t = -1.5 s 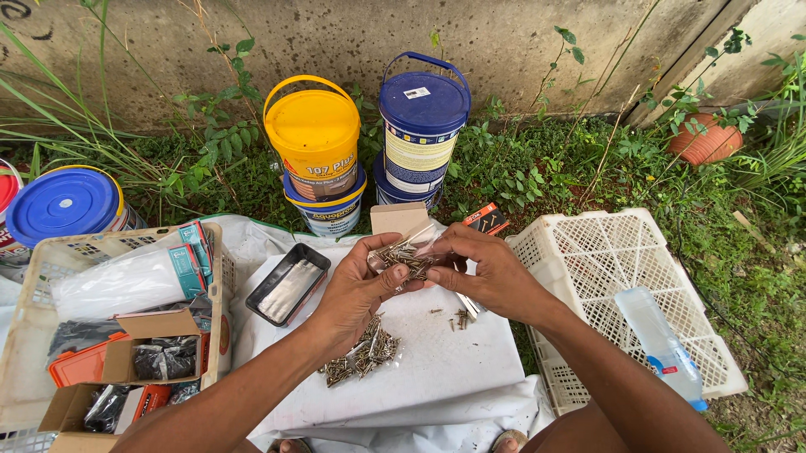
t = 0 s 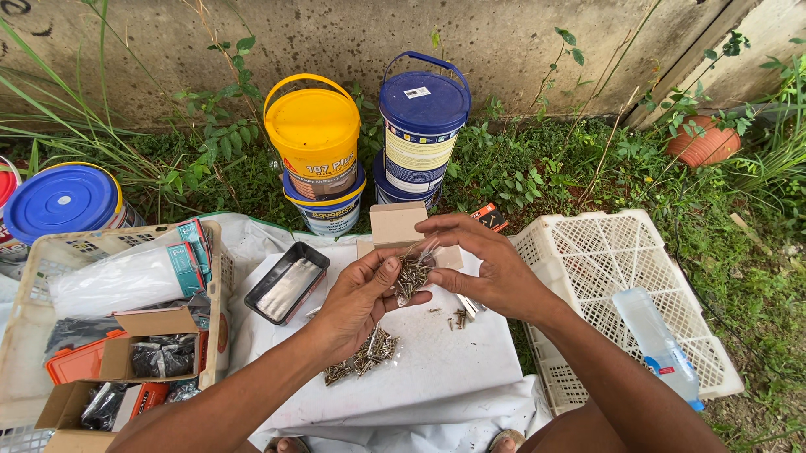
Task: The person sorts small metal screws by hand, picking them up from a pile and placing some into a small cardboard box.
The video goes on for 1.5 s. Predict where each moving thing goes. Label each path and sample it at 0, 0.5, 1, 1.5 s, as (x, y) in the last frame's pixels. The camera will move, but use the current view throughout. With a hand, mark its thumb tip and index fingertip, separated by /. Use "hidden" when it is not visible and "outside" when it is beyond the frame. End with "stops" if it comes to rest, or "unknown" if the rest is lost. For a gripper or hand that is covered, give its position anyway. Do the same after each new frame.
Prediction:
right hand: (428, 274)/(420, 248) (423, 282)/(409, 254) (418, 288)/(404, 260) (427, 283)/(409, 244)

